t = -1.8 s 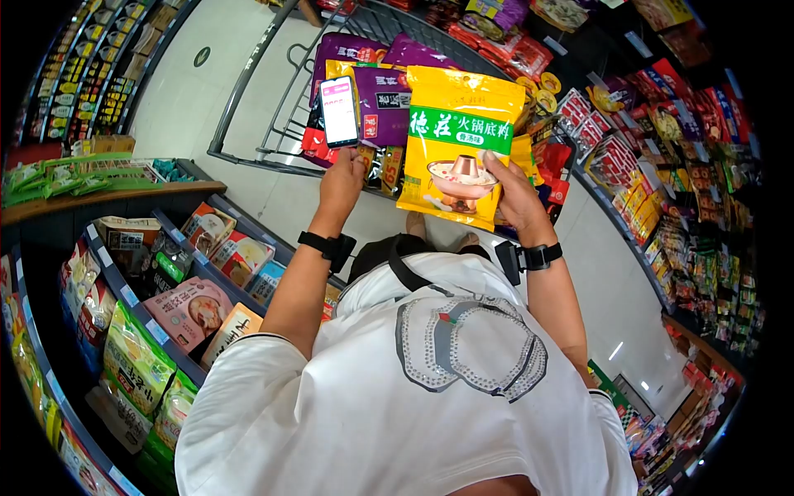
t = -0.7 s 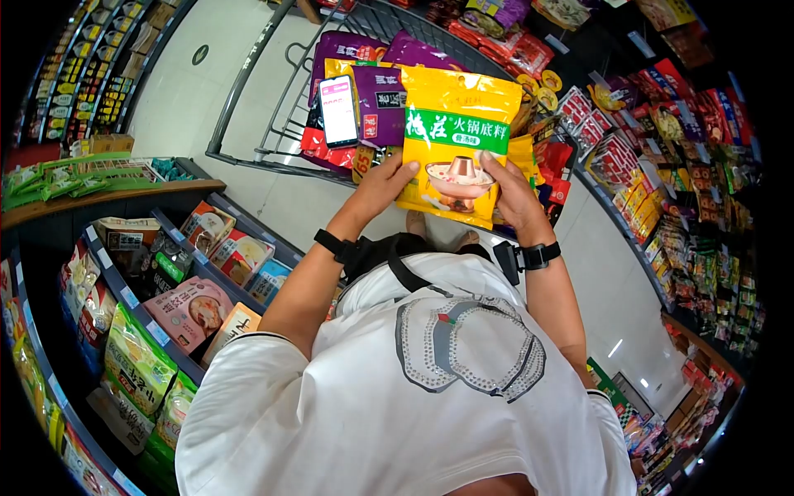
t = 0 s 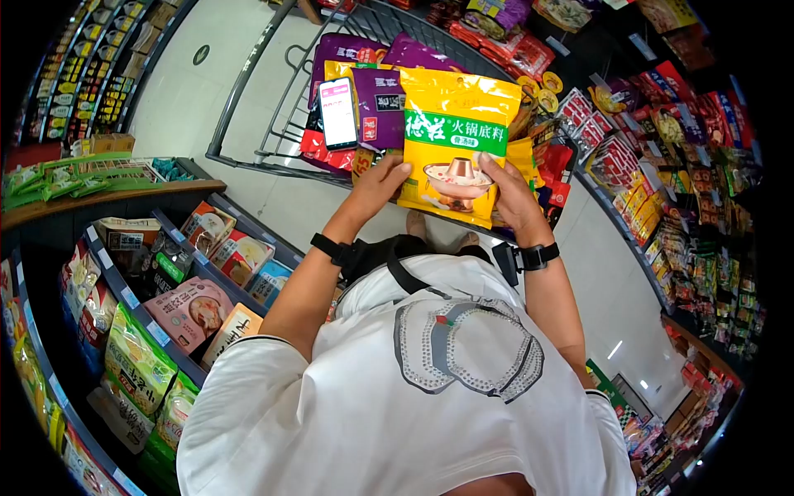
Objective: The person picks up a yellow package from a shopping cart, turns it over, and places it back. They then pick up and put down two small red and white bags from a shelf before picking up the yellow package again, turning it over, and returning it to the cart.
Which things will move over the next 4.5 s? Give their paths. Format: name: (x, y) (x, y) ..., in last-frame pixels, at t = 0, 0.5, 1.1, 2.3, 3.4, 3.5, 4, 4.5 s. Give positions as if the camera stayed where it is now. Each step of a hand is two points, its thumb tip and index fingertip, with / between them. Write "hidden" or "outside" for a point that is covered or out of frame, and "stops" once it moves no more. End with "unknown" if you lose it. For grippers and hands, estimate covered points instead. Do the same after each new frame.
yellow hot pot seasoning package: (455, 145) (456, 145) (456, 146) (457, 156) stops
left hand: (407, 166)/(408, 168) (393, 162)/(394, 161) (391, 163)/(393, 162) (357, 156)/(361, 153) (351, 160)/(356, 161) stops
right hand: (484, 156)/(471, 150) (484, 156)/(471, 151) (485, 157)/(472, 153) (480, 168)/(472, 162) (478, 177)/(476, 172) (479, 176)/(477, 171) (478, 179)/(480, 178) (481, 183)/(483, 183)

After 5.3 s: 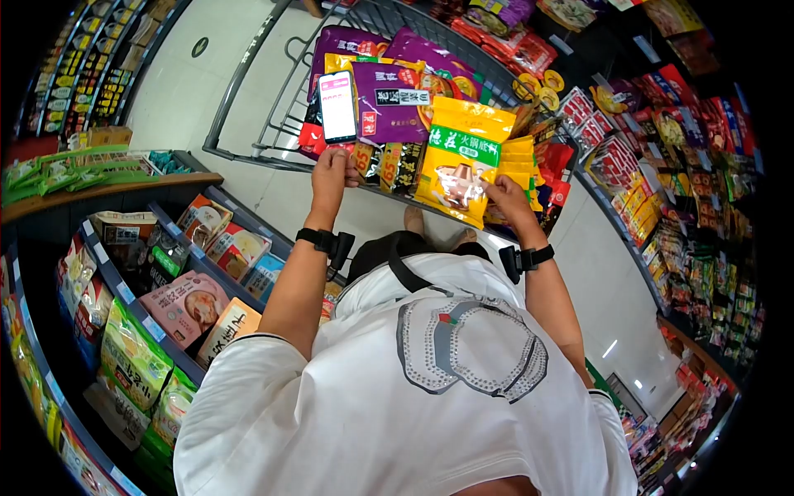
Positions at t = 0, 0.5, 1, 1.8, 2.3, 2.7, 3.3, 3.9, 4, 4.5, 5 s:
left hand: (341, 152)/(348, 154) (323, 130)/(312, 120) (353, 130)/(312, 117) (357, 129)/(311, 114) (355, 129)/(312, 111) (355, 130)/(312, 112) (354, 136)/(323, 113) (353, 136)/(319, 115) (352, 134)/(316, 115) (344, 139)/(322, 118) (339, 159)/(337, 137)
right hand: (482, 183)/(485, 186) (490, 183)/(491, 184) (491, 182)/(490, 186) (489, 180)/(490, 185) (484, 182)/(485, 185) (479, 178)/(477, 176) (475, 176)/(471, 171) (482, 172)/(477, 165) (481, 172)/(477, 167) (488, 175)/(488, 177) (495, 179)/(491, 184)

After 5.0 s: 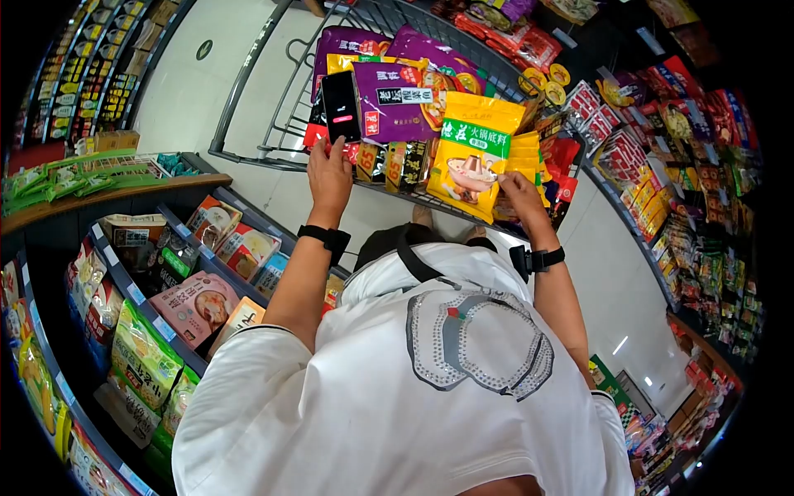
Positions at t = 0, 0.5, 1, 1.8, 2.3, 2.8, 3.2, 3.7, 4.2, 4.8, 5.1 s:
smartphone: (341, 107) (341, 107) (339, 103) (341, 107) (339, 101) (363, 97) (594, 201) (642, 293) (580, 359) hidden hidden
left hand: (344, 159)/(341, 137) (346, 157)/(342, 136) (359, 128)/(317, 112) (351, 140)/(317, 123) (359, 124)/(318, 107) (380, 141)/(354, 104) (580, 245)/(558, 174) (621, 319)/(626, 261) (577, 278)/(564, 247) (551, 271)/(524, 243) (537, 268)/(507, 242)
right hand: (501, 176)/(497, 181) (503, 176)/(497, 182) (509, 176)/(502, 182) (506, 184)/(499, 189) (509, 188)/(503, 194) (513, 165)/(506, 141) (600, 218)/(592, 171) (653, 298)/(647, 267) (576, 347)/(575, 328) (576, 404)/(574, 381) (571, 388)/(568, 374)

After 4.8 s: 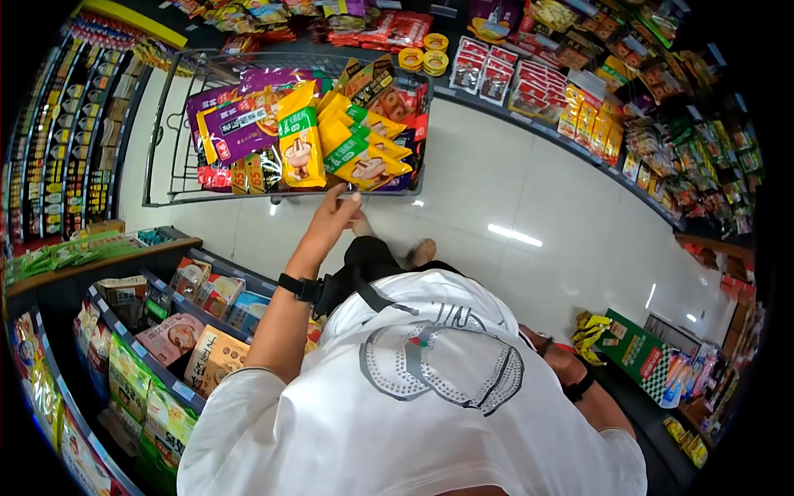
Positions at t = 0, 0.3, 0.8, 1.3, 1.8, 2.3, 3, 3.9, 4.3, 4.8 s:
yellow hot pot seasoning package: (300, 139) (300, 139) (301, 131) (300, 131) (305, 157) stops
metal shopping cart: (285, 129) (285, 129) (285, 129) (285, 129) (285, 129) (280, 124) (276, 128) (288, 132) (297, 143) (293, 149)
left hand: (358, 196)/(346, 187) (342, 198)/(331, 193) (313, 149)/(296, 140) (325, 152)/(300, 130) (398, 171)/(392, 147) (427, 173)/(412, 159) (420, 173)/(411, 163) (438, 188)/(433, 184) (445, 183)/(441, 180) (447, 184)/(443, 177)
right hand: (513, 358)/(505, 330) (514, 342)/(512, 327) (518, 326)/(514, 334) (498, 217)/(502, 215) (467, 165)/(470, 160) (613, 236)/(606, 232) (624, 238)/(616, 235) (612, 245)/(604, 244) (622, 254)/(616, 252) (619, 260)/(612, 260)

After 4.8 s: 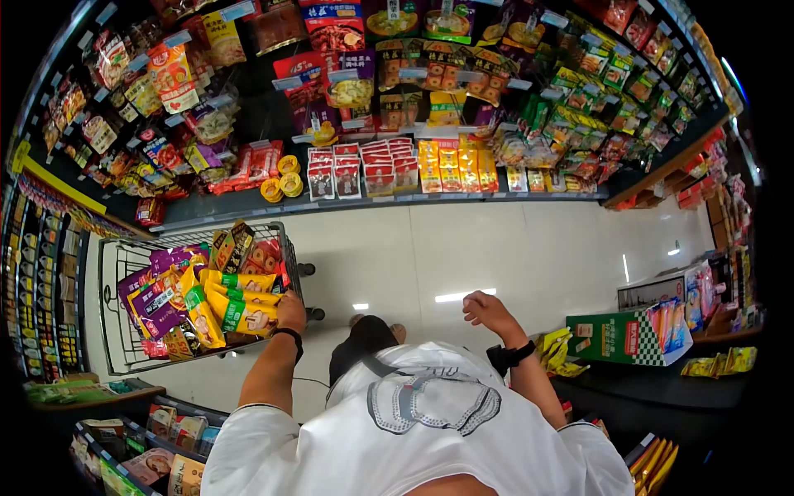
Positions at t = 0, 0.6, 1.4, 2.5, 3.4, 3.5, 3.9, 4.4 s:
metal shopping cart: (201, 298) (200, 296) (201, 293) (232, 285) (253, 281) (249, 276) (257, 281) (248, 281)
left hand: (293, 301)/(288, 297) (295, 288)/(281, 281) (291, 278)/(286, 271) (330, 252)/(324, 247) (373, 231)/(368, 227) (374, 228)/(369, 225) (384, 231)/(379, 228) (387, 234)/(383, 229)
right hand: (466, 303)/(465, 305) (464, 287)/(463, 290) (450, 249)/(449, 255) (526, 208)/(524, 215) (538, 203)/(534, 211) (537, 201)/(534, 208) (537, 192)/(533, 200) (534, 183)/(533, 191)

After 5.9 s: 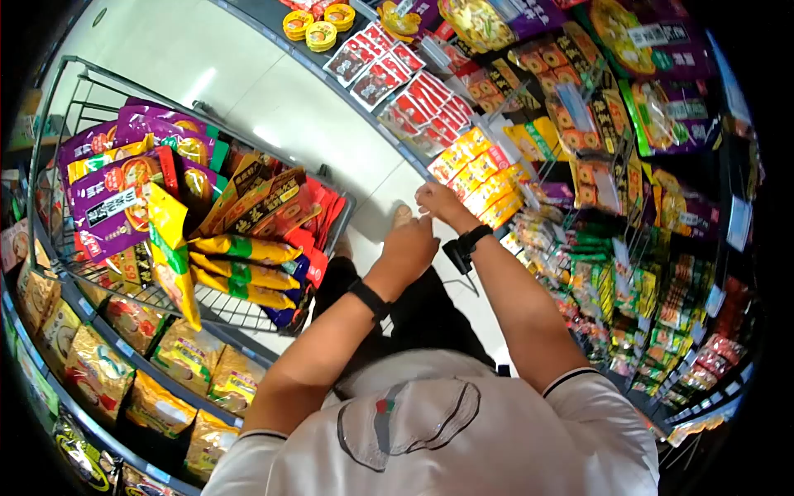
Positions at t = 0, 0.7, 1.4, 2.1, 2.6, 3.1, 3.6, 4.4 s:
red and white spice bag: (401, 119) (390, 117) (391, 113) (390, 146) (393, 146) stops
left hand: (436, 242)/(425, 227) (406, 208)/(398, 208) (396, 177)/(391, 176) (376, 169)/(379, 165) (381, 169)/(384, 167) (386, 171)/(389, 171) stops
right hand: (415, 197)/(417, 198) (407, 131)/(412, 122) (408, 120)/(408, 121) (414, 106)/(419, 100) (410, 111)/(415, 104) (407, 110)/(413, 104) (407, 110)/(413, 113) (412, 106)/(414, 99)

